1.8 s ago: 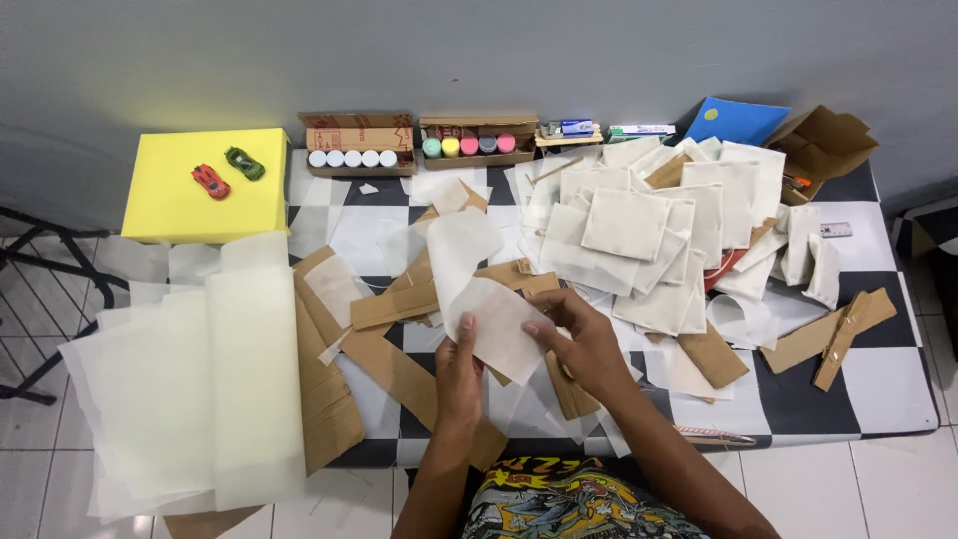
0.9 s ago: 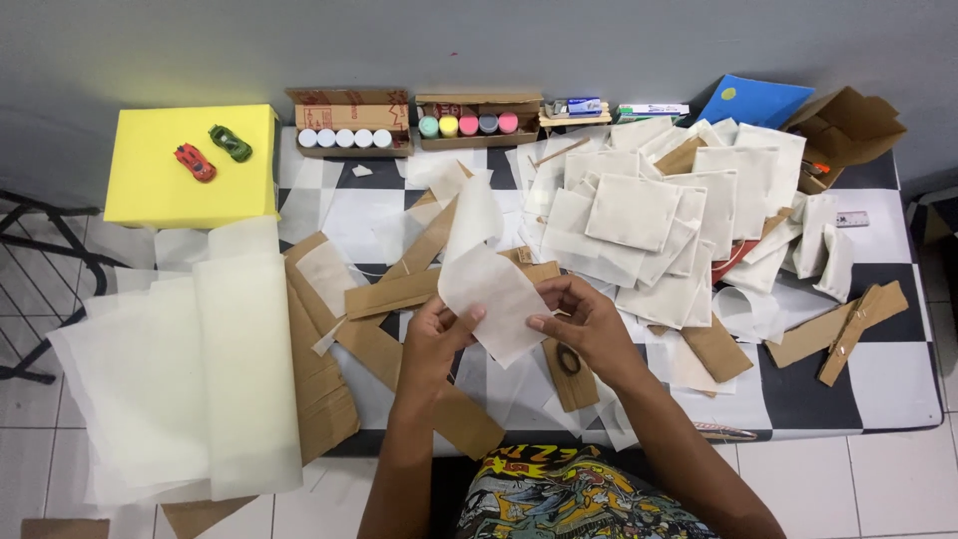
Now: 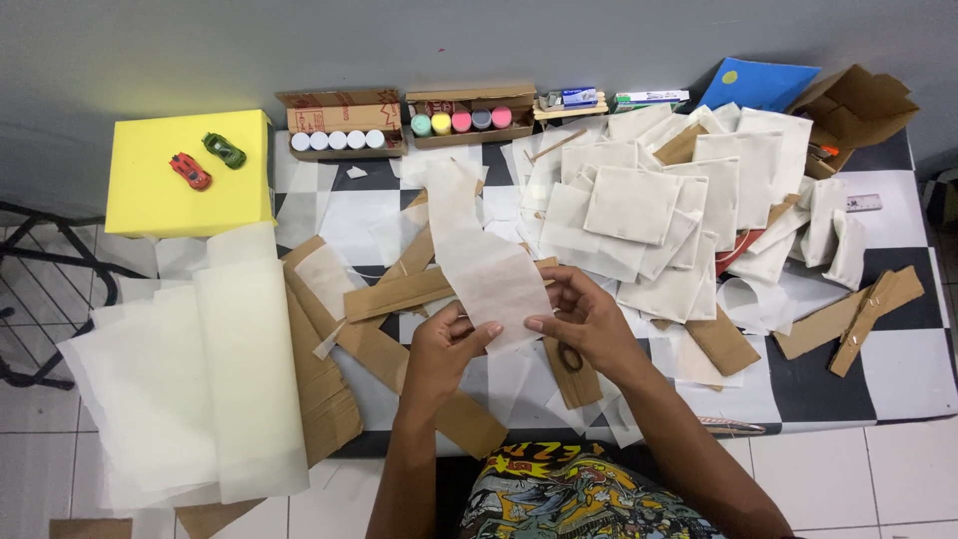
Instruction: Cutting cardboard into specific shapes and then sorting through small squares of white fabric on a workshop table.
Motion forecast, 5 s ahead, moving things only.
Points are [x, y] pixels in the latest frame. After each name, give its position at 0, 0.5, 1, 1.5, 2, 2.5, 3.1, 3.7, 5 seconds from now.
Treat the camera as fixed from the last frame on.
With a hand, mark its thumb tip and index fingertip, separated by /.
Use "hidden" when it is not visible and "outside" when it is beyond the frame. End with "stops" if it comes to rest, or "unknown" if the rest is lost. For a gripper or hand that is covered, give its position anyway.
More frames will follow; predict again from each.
white fabric pouch with cardboard insert: [497, 295] [500, 294] [494, 297] [490, 287] [480, 288] [447, 293] [425, 297] [452, 295] [489, 296]
small green and metal stapler: hidden hidden hidden hidden hidden [506, 334] [500, 319] [523, 317] [537, 315]
left hand: [502, 324]/[493, 305] [496, 316]/[492, 313] [475, 296]/[478, 301] [502, 321]/[490, 304] [507, 314]/[491, 297] [479, 311]/[463, 303] [458, 315]/[439, 312] [484, 314]/[466, 311] [518, 319]/[501, 310]
right hand: [531, 326]/[537, 275] [532, 326]/[535, 279] [529, 324]/[529, 292] [533, 318]/[534, 286] [521, 307]/[525, 303] [547, 292]/[551, 280] [497, 324]/[485, 312] [516, 343]/[518, 303] [534, 315]/[530, 303]

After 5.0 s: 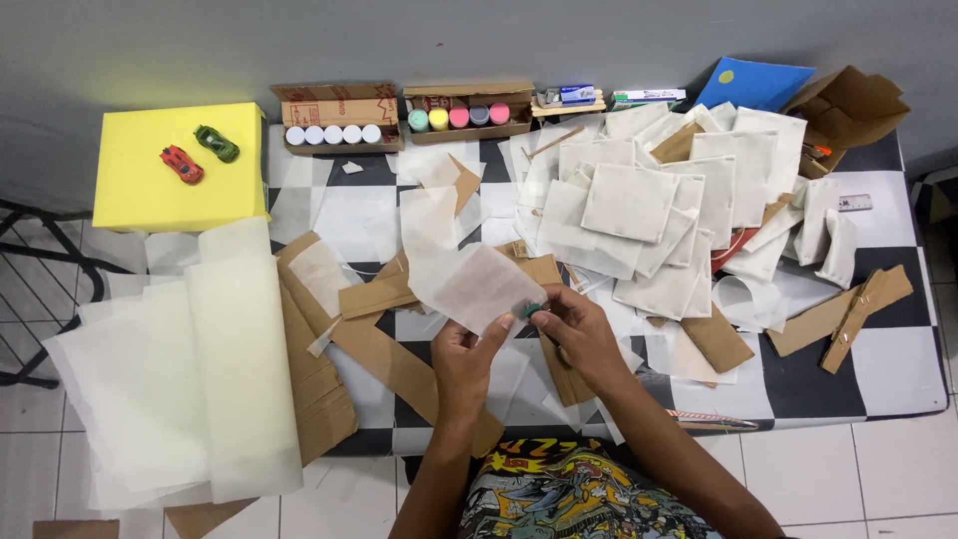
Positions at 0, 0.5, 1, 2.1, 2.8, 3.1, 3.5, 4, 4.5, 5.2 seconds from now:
small green and metal stapler: [533, 311] [535, 310] [530, 310] [520, 321] [518, 326] [518, 326] [521, 325] [511, 315] [500, 320] [495, 311]
left hand: [514, 315]/[497, 306] [512, 317]/[494, 299] [508, 320]/[490, 304] [496, 324]/[486, 303] [496, 328]/[486, 305] [496, 329]/[486, 304] [499, 329]/[487, 305] [490, 319]/[478, 298] [482, 317]/[475, 304] [477, 305]/[473, 314]
right hand: [530, 312]/[526, 299] [532, 311]/[527, 297] [528, 313]/[522, 298] [524, 325]/[521, 307] [520, 332]/[517, 296] [523, 331]/[519, 295] [527, 329]/[523, 303] [510, 317]/[506, 299] [501, 320]/[499, 308] [496, 306]/[498, 307]

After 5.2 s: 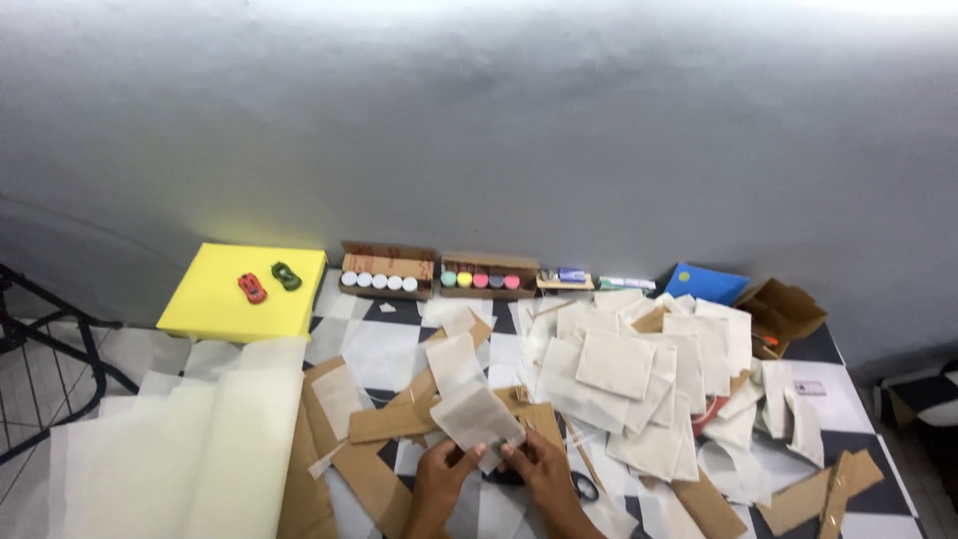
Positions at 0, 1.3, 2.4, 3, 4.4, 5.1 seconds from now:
small green and metal stapler: [503, 446] [503, 430] [486, 455] [489, 451] stops
right hand: [501, 446]/[502, 450] [501, 427]/[497, 421] [486, 464]/[496, 458] [482, 458]/[496, 459] [479, 460]/[497, 463] [483, 447]/[480, 435]

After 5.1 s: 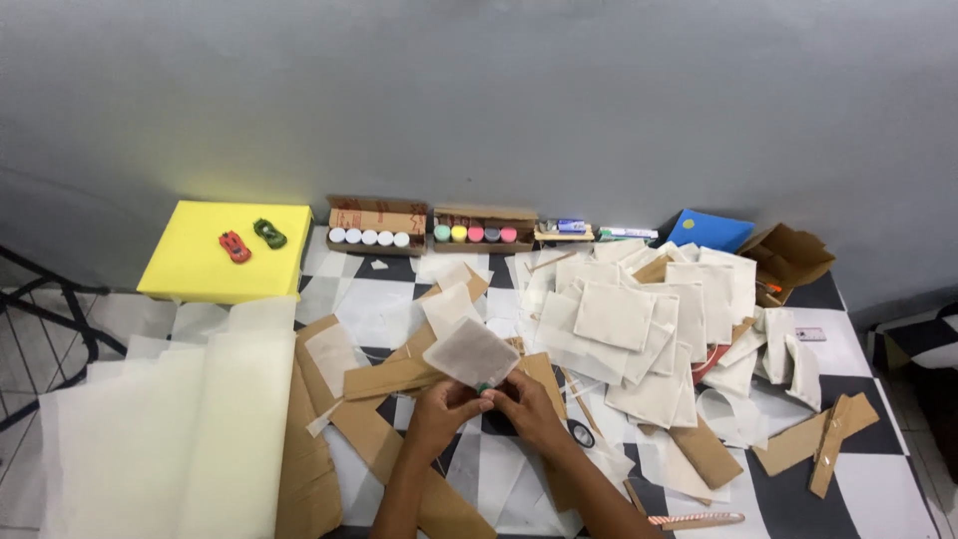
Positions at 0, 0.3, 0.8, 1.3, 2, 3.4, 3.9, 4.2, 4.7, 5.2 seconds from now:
white fabric pouch with cardboard insert: [472, 355] [470, 355] [464, 360] [462, 360] [459, 354] [480, 336] [428, 327] [397, 316] [421, 311] [466, 314]
small green and metal stapler: [485, 389] [481, 387] [478, 390] [479, 388] [488, 385] [550, 343] [495, 408] [505, 424] stops
black-handled scissors: [576, 430] [576, 430] [576, 430] [576, 430] [576, 430] [576, 430] [556, 422] [547, 418] [559, 421] [586, 414]
left hand: [492, 401]/[489, 384] [490, 399]/[488, 390] [486, 396]/[485, 390] [485, 398]/[485, 392] [455, 364]/[458, 364] [477, 366]/[463, 362] [431, 358]/[414, 348] [405, 347]/[390, 338] [413, 342]/[405, 340] [462, 337]/[456, 333]
right hand: [484, 390]/[481, 378] [481, 391]/[479, 379] [479, 391]/[482, 391] [480, 391]/[481, 388] [482, 386]/[479, 370] [528, 357]/[534, 333] [487, 416]/[489, 389] [551, 439]/[570, 432] [568, 454]/[573, 430] [577, 454]/[565, 398]

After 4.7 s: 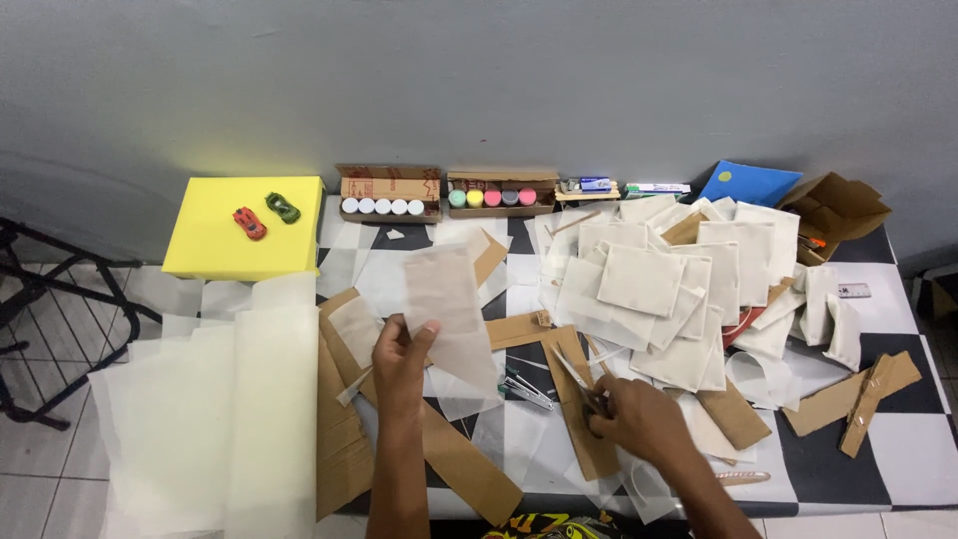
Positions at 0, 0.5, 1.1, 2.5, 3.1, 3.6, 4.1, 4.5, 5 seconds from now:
white fabric pouch with cardboard insert: [442, 290] [489, 295] [521, 306] [541, 314] [474, 273] [440, 309] [451, 318] [454, 322] [460, 329]
black-handled scissors: [585, 391] [614, 391] [570, 369] [567, 371] [559, 369] [536, 381] [521, 378] [526, 374] [530, 362]
left hand: [435, 323]/[428, 319] [485, 321]/[479, 314] [512, 332]/[502, 327] [526, 343]/[515, 338] [478, 298]/[470, 281] [470, 316]/[451, 302] [485, 329]/[463, 314] [492, 332]/[466, 314] [497, 337]/[469, 312]
right hand: [595, 421]/[599, 398] [604, 428]/[592, 371] [587, 416]/[577, 366] [571, 406]/[575, 371] [569, 401]/[577, 363] [515, 419]/[518, 380] [498, 411]/[501, 376] [499, 405]/[510, 377] [503, 401]/[515, 368]

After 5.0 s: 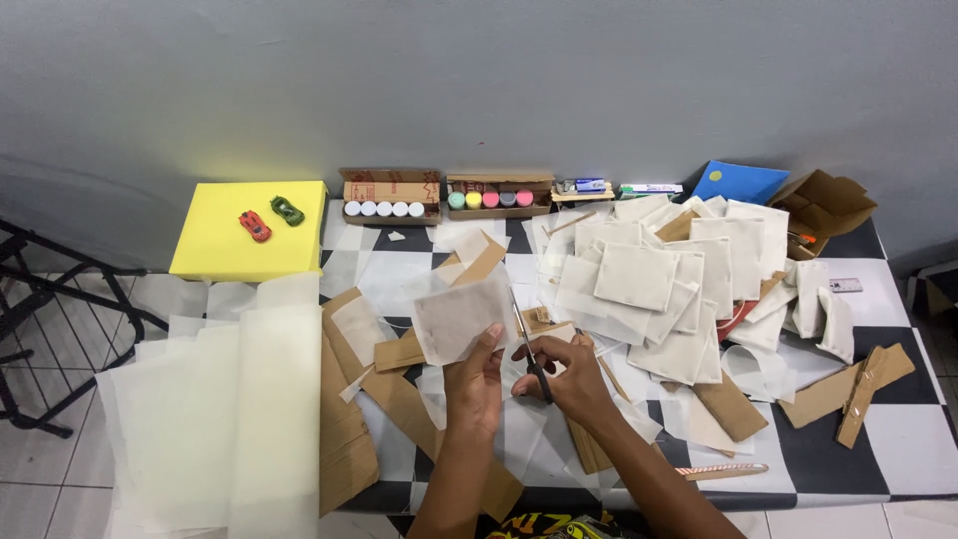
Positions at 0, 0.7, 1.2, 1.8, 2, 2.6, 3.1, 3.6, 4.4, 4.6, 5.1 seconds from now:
white fabric pouch with cardboard insert: [461, 320] [466, 330] [475, 317] [508, 326] [507, 325] [458, 309] [474, 309] [476, 309] [472, 304] [478, 302] [499, 312]
small green and metal stapler: [538, 391] [538, 391] [538, 391] [538, 391] [538, 391] [532, 391] [529, 392] [552, 393] [532, 349] stops
black-handled scissors: [530, 350] [565, 318] [575, 351] stops
left hand: [498, 327]/[470, 305] [499, 336]/[476, 315] [478, 354]/[448, 317] [499, 333]/[502, 340] [501, 335]/[499, 340] [474, 325]/[465, 326] [492, 333]/[480, 328] [492, 334]/[480, 332] [495, 332]/[479, 323] [498, 335]/[482, 324] [520, 348]/[504, 331]
right hand: [504, 390]/[515, 358] [543, 343]/[576, 321] [576, 399]/[584, 376] [517, 351]/[526, 347] [519, 355]/[527, 345] [524, 397]/[539, 391] [537, 404]/[530, 376] [575, 399]/[565, 386] [545, 364]/[531, 361] [537, 361]/[524, 353] [531, 357]/[528, 337]

